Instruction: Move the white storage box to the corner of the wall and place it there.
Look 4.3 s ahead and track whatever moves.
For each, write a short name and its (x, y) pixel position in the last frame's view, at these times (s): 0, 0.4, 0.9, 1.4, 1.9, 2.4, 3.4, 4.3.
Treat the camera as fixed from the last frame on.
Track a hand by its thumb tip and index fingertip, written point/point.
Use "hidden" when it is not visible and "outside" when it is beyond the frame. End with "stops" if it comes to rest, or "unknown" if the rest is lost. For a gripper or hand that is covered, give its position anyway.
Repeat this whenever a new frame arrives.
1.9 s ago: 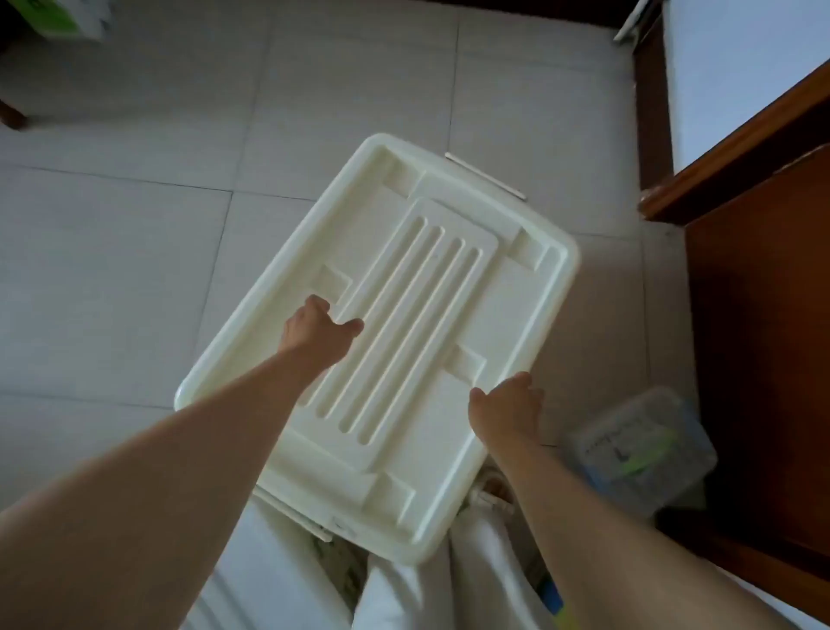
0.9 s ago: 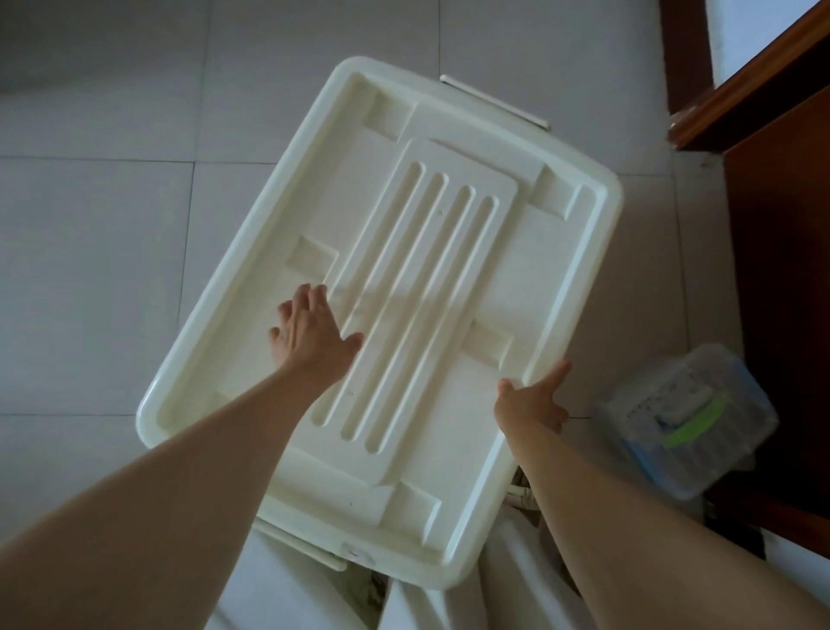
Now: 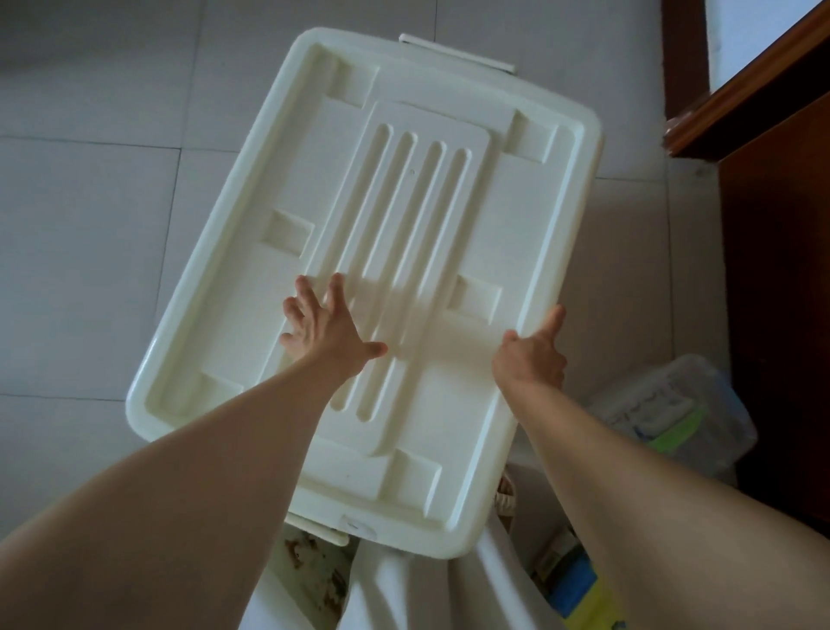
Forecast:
large cream-white storage box: (379, 281) (416, 255) (425, 254) (417, 253) (417, 260) (418, 263) outside outside
left hand: (384, 346)/(337, 274) (429, 321)/(378, 256) (421, 315)/(363, 257) (327, 244)/(257, 200) (309, 222)/(250, 215) (314, 222)/(247, 224) outside outside
right hand: (517, 333)/(569, 309) (557, 296)/(602, 271) (559, 301)/(604, 282) (524, 283)/(595, 289) (523, 275)/(580, 305) (526, 274)/(581, 301) outside outside

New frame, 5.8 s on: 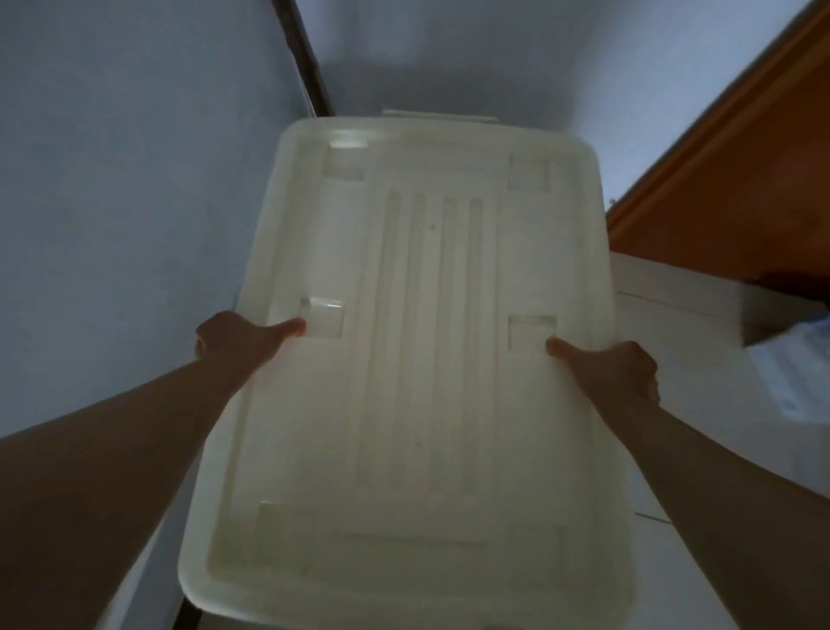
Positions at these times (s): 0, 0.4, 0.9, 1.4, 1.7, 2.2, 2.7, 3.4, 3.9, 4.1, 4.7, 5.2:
large cream-white storage box: (425, 344) (400, 348) (394, 348) (393, 347) (392, 345) (393, 336) stops
left hand: (306, 321)/(242, 338) (306, 322)/(246, 326) (311, 325)/(255, 328) (315, 325)/(263, 329) (320, 319)/(264, 315) (320, 312)/(266, 309) (338, 323)/(289, 284) (439, 339)/(378, 328) (477, 381)/(410, 380) (482, 406)/(409, 411) (524, 404)/(460, 431) (544, 371)/(488, 408)
right hand: (548, 337)/(603, 361) (496, 349)/(543, 373) (479, 350)/(522, 370) (476, 352)/(512, 372) (473, 352)/(508, 374) (474, 344)/(514, 362) (474, 352)/(531, 346) (509, 330)/(543, 307) (538, 343)/(545, 302) (546, 357)/(548, 309) (569, 332)/(549, 284) (572, 293)/(542, 252)

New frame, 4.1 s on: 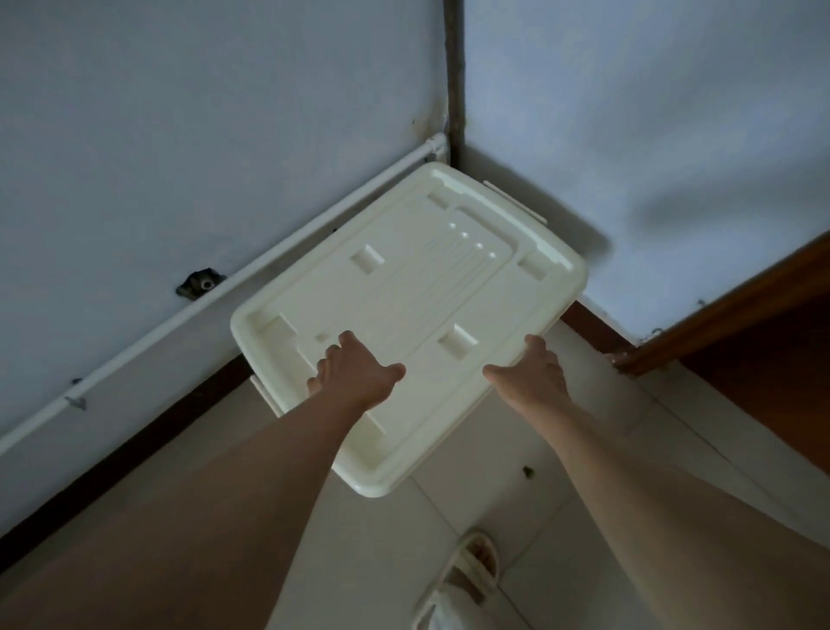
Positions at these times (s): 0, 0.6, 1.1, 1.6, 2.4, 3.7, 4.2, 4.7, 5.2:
large cream-white storage box: (410, 309) (410, 309) (410, 309) (410, 309) (395, 298) stops
left hand: (402, 365)/(346, 337) (439, 388)/(374, 377) (480, 374)/(411, 376) (468, 417)/(419, 395) (441, 420)/(434, 392) (491, 418)/(428, 382) (486, 423)/(414, 378) (468, 510)/(386, 477) outside
right hand: (493, 368)/(529, 334) (529, 358)/(543, 311) (554, 324)/(553, 279) (535, 354)/(520, 311) (520, 336)/(511, 328) (551, 382)/(515, 328) (553, 400)/(512, 331) (536, 467)/(490, 379) outside/(467, 592)

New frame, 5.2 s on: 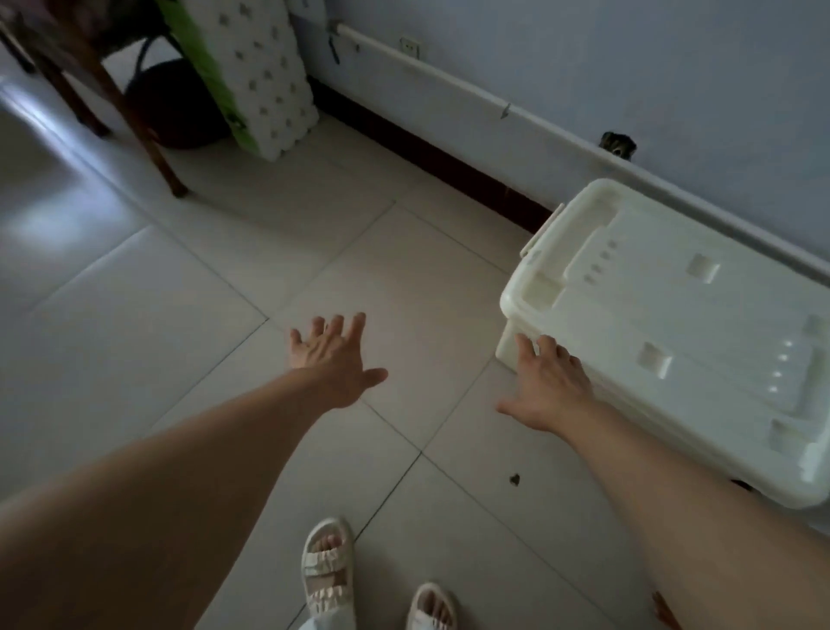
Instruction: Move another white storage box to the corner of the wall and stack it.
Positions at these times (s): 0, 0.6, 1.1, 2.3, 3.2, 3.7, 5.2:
left hand: (389, 363)/(362, 302) (104, 534)/(56, 478) outside outside outside outside outside
right hand: (489, 398)/(518, 338) (209, 512)/(234, 422) outside outside outside outside outside

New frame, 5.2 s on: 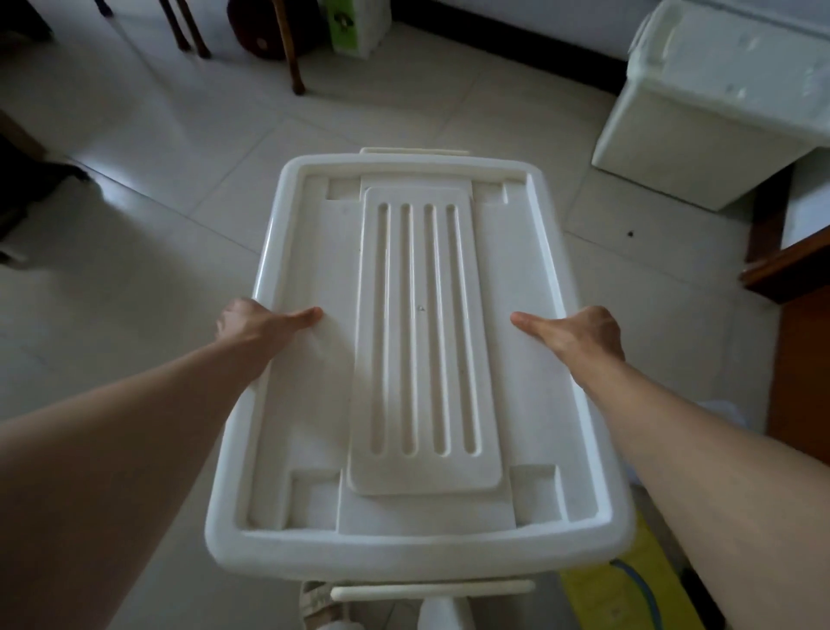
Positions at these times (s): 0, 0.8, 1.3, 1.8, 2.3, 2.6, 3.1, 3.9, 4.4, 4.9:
white storage box with cartoon print: (420, 335) (680, 48) outside outside outside outside outside outside outside outside
left hand: (322, 307)/(268, 326) outside outside outside outside outside outside outside outside outside
right hand: (510, 312)/(572, 326) (826, 19)/outside outside outside outside outside outside outside outside outside

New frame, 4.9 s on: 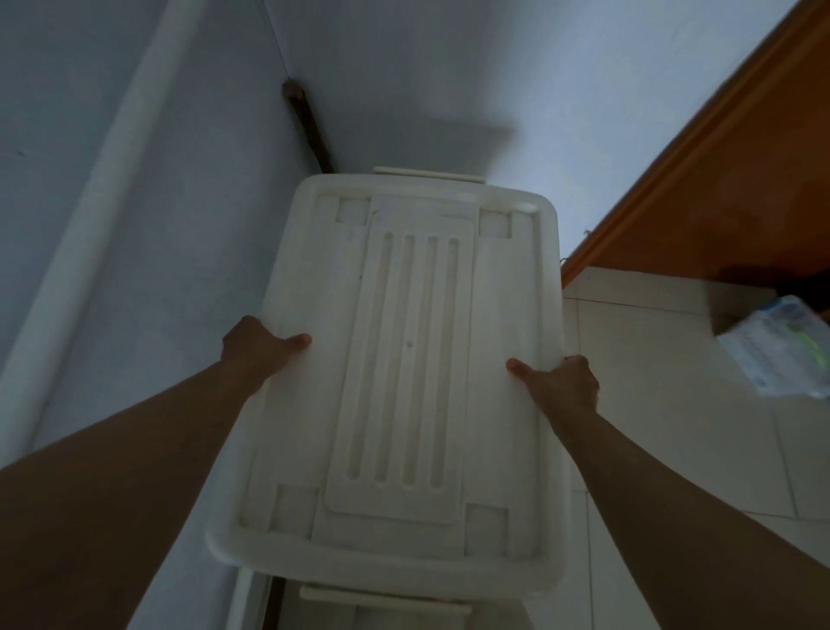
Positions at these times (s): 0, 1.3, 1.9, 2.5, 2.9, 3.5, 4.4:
white storage box with cartoon print: (407, 364) (418, 360) (418, 360) (418, 360) (412, 352) (411, 354) (441, 327)
left hand: (314, 334)/(259, 328) (464, 447)/(372, 475) (531, 527)/(465, 600) (516, 529)/(500, 627) (474, 534)/(476, 609) (462, 555)/(477, 608) (496, 518)/(505, 566)
right hand: (507, 358)/(563, 362) (572, 325)/(562, 267) (578, 291)/(557, 238) (555, 235)/(538, 190) (494, 230)/(495, 198) (482, 215)/(492, 205) (509, 205)/(519, 189)

